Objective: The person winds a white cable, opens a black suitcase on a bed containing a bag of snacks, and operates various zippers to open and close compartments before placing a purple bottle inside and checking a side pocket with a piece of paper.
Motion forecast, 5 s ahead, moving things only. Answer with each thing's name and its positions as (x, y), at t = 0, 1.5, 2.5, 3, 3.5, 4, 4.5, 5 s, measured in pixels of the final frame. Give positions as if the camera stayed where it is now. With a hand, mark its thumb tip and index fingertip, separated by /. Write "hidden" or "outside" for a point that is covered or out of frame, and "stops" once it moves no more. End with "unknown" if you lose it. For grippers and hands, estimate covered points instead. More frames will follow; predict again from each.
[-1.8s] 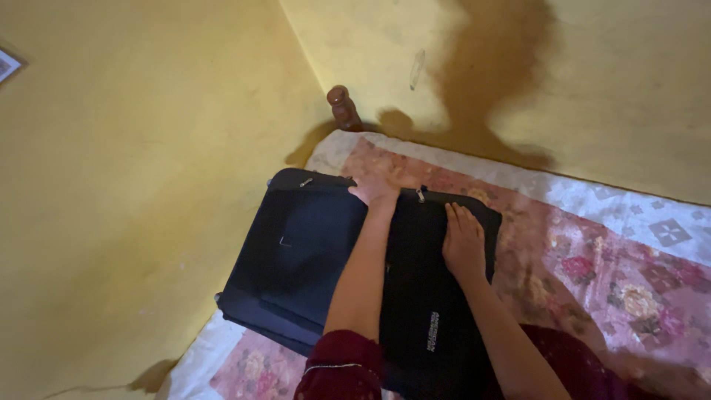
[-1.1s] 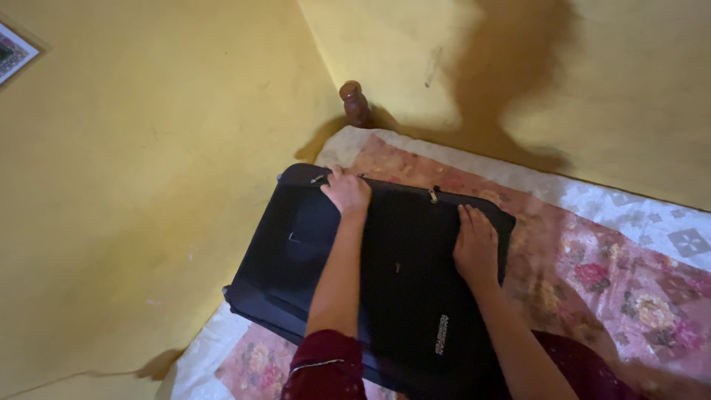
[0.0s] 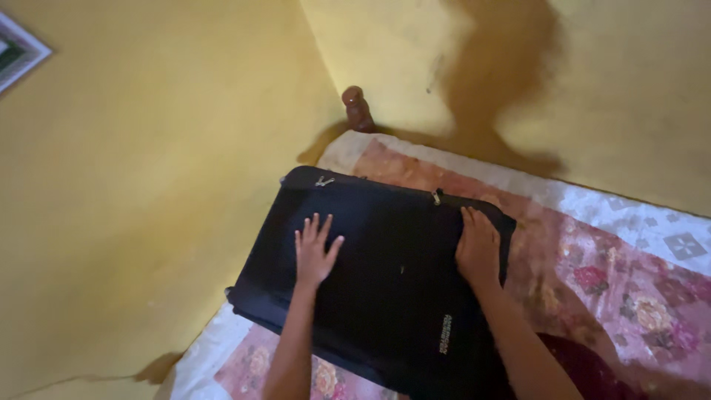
left hand: (342, 237)/(328, 216) (347, 245)/(331, 221) (344, 242)/(328, 218) (344, 240)/(329, 215) (365, 248)/(346, 224) (478, 330)/(459, 269) (436, 316)/(428, 265) (414, 311)/(407, 261)
right hand: (465, 232)/(465, 210) (441, 210)/(441, 202) (489, 225)/(483, 215) (501, 276)/(498, 262) (488, 324)/(482, 310) (476, 368)/(462, 348) (440, 388)/(436, 366) outside/(417, 384)

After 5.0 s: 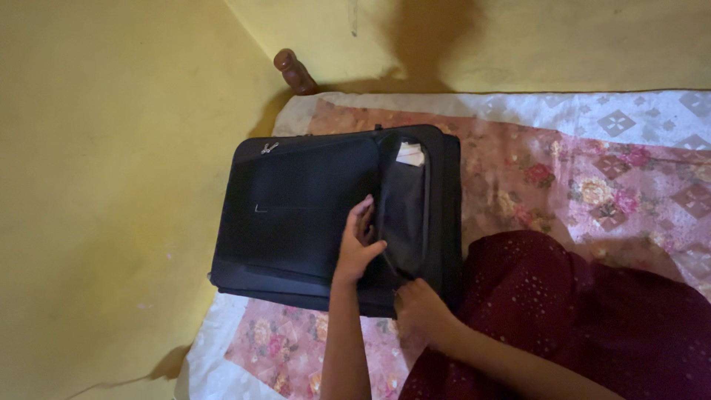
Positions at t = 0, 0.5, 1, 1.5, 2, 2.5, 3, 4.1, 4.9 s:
white piece of paper: (410, 154) (410, 154) (410, 154) (410, 154) (400, 156) (396, 159) (404, 158) (404, 158) (403, 178)
left hand: (384, 244)/(369, 201) (355, 241)/(337, 206) (373, 223)/(369, 207) (368, 229)/(367, 212) (368, 227)/(365, 211) (356, 226)/(353, 209) (361, 225)/(359, 205) (369, 225)/(367, 205) (373, 226)/(368, 207)
right hand: (399, 326)/(405, 310) (388, 311)/(393, 309) (389, 308)/(392, 305) (384, 319)/(392, 315) (389, 196)/(395, 161) (388, 210)/(395, 164) (375, 238)/(372, 206) (390, 259)/(388, 250) (412, 201)/(413, 195)

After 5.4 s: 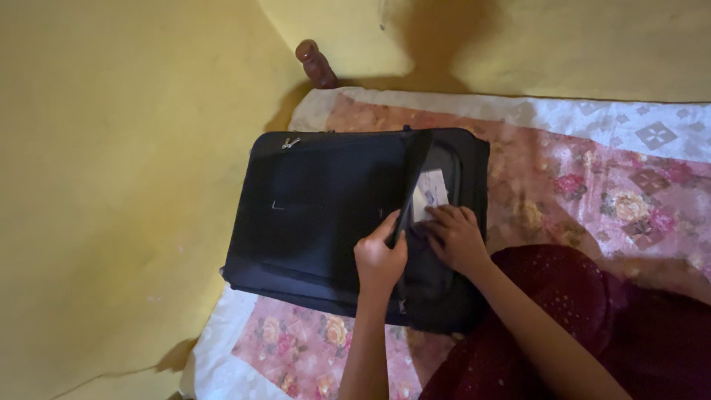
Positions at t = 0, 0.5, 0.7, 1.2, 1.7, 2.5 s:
white piece of paper: (429, 196) (429, 194) (430, 195) (431, 191) (424, 215) (424, 224)
right hand: (431, 236)/(425, 223) (433, 237)/(430, 219) (430, 236)/(431, 214) (416, 241)/(417, 205) (414, 252)/(418, 218) (443, 241)/(420, 224)

